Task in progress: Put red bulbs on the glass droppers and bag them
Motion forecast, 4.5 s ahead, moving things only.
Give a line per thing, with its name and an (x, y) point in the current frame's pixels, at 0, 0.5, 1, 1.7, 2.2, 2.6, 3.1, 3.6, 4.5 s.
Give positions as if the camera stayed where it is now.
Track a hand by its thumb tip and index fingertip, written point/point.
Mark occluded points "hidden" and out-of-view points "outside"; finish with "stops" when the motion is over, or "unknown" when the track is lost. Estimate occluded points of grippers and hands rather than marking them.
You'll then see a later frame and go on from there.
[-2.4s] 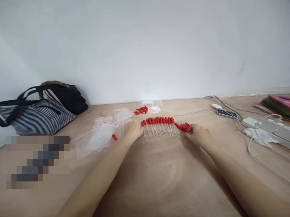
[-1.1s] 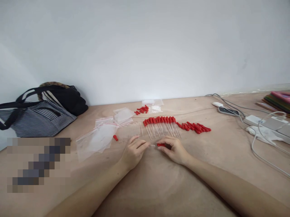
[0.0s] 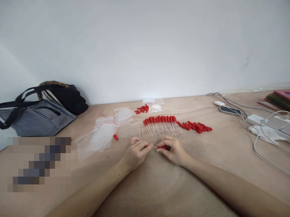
clear glass dropper tube: (152, 147) (151, 147) (152, 148) (151, 147) (138, 131) (149, 132) (146, 133) stops
red rubber bulb: (161, 147) (161, 147) (163, 146) (160, 148) (144, 123) stops
clear glass dropper tube: hidden hidden hidden hidden hidden hidden hidden (141, 132) (143, 142)
red rubber bulb: hidden hidden hidden hidden hidden hidden hidden (193, 126) (186, 126)
left hand: (148, 147)/(153, 147) (148, 146)/(153, 148) (151, 148)/(156, 148) (151, 148)/(154, 149) (142, 129)/(143, 127) (150, 126)/(150, 124) (141, 126)/(140, 129) (145, 127)/(145, 127) (144, 139)/(147, 140)
right hand: (158, 149)/(157, 150) (158, 148)/(154, 149) (156, 149)/(155, 148) (159, 150)/(154, 150) (170, 137)/(169, 132) (176, 132)/(175, 130) (187, 126)/(187, 128) (189, 127)/(192, 129) (184, 127)/(184, 126)

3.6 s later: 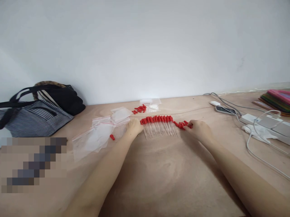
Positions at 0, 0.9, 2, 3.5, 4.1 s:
clear glass dropper tube: (138, 132) (139, 142) (141, 137) (149, 147) (149, 149)
red rubber bulb: (189, 125) (183, 126) (159, 143) (161, 146) (159, 149)
left hand: (142, 127)/(142, 127) (140, 139)/(144, 139) (141, 137)/(140, 136) (145, 147)/(151, 147) (148, 149)/(151, 150)
right hand: (186, 126)/(188, 129) (181, 126)/(180, 126) (157, 146)/(154, 143) (156, 150)/(156, 151) (156, 154)/(156, 153)

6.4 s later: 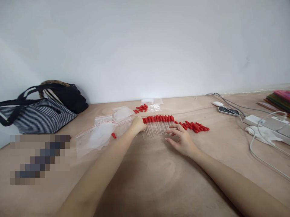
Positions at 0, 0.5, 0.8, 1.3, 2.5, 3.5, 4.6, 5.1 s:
red rubber bulb: hidden hidden hidden hidden hidden hidden (180, 124) (170, 126)
left hand: (146, 127)/(146, 127) (136, 121)/(135, 120) (141, 121)/(140, 121) (136, 111)/(137, 113) (138, 116)/(137, 116) (139, 124)/(137, 123) (142, 123)/(141, 121) (134, 124)/(134, 125)
right hand: (168, 138)/(166, 134) (168, 138)/(166, 135) (168, 138)/(166, 134) (168, 138)/(166, 134) (169, 137)/(167, 133) (170, 136)/(168, 133) (177, 124)/(180, 125) (172, 128)/(171, 126)

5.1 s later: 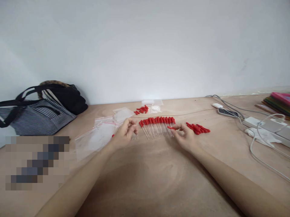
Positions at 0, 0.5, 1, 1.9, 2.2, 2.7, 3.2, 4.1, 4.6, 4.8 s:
clear glass dropper tube: (134, 130) (147, 148) (148, 150) (148, 151) (148, 151) (149, 149) (149, 152) (166, 142) (179, 131) (176, 131)
red rubber bulb: (171, 128) (157, 148) (157, 150) (157, 150) (158, 150) (158, 147) (158, 150) (164, 125) (177, 121) (176, 121)
left hand: (136, 126)/(136, 127) (146, 149)/(150, 149) (146, 149)/(151, 150) (148, 151)/(152, 152) (149, 151)/(152, 152) (149, 150)/(152, 150) (150, 151)/(153, 153) (153, 142)/(151, 140) (137, 128)/(134, 126) (138, 127)/(135, 126)
right hand: (173, 130)/(172, 128) (158, 151)/(156, 149) (157, 152)/(155, 152) (156, 154)/(156, 156) (155, 154)/(154, 154) (157, 152)/(156, 149) (154, 154)/(153, 155) (166, 134)/(168, 140) (178, 125)/(182, 128) (178, 124)/(181, 127)

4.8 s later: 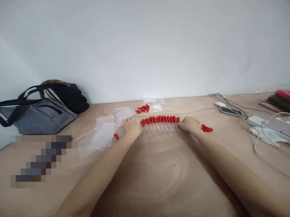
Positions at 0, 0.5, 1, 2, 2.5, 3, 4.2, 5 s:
clear glass dropper tube: hidden (138, 131) (137, 132) (152, 149) (152, 152) stops
red rubber bulb: hidden (183, 126) (187, 125) (163, 148) (161, 153) (161, 150) (164, 152) (165, 146)
left hand: (139, 126)/(137, 125) (142, 125)/(137, 126) (140, 127)/(138, 132) (145, 149)/(152, 149) (145, 150)/(153, 150) (148, 151)/(153, 151) (153, 152)/(155, 154) (153, 151)/(156, 152)
right hand: (180, 123)/(183, 126) (184, 127)/(187, 127) (180, 126)/(183, 129) (161, 151)/(158, 151) (161, 156)/(157, 156) (160, 154)/(157, 154) (157, 156)/(158, 157) (158, 151)/(157, 149)

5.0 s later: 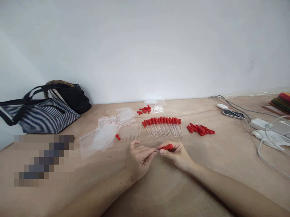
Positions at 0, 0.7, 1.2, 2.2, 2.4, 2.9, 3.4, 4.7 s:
clear glass dropper tube: (153, 153) (186, 131) (184, 130) stops
red rubber bulb: (167, 147) (186, 117) (181, 119) stops
clear glass dropper tube: hidden hidden hidden (142, 132) (151, 142) (153, 147) stops
red rubber bulb: hidden hidden hidden (189, 127) (182, 128) (164, 145) (165, 147) (166, 143)
left hand: (155, 152)/(158, 153) (149, 148)/(150, 149) (141, 140)/(140, 141) (140, 133)/(141, 136) (148, 143)/(151, 144) (150, 146)/(152, 147) (149, 148)/(156, 148) (153, 148)/(156, 148)
right hand: (160, 152)/(159, 150) (180, 120)/(189, 126) (178, 122)/(187, 127) (190, 129)/(194, 135) (182, 129)/(184, 132) (164, 148)/(160, 145) (163, 150)/(161, 150) (161, 153)/(162, 135)

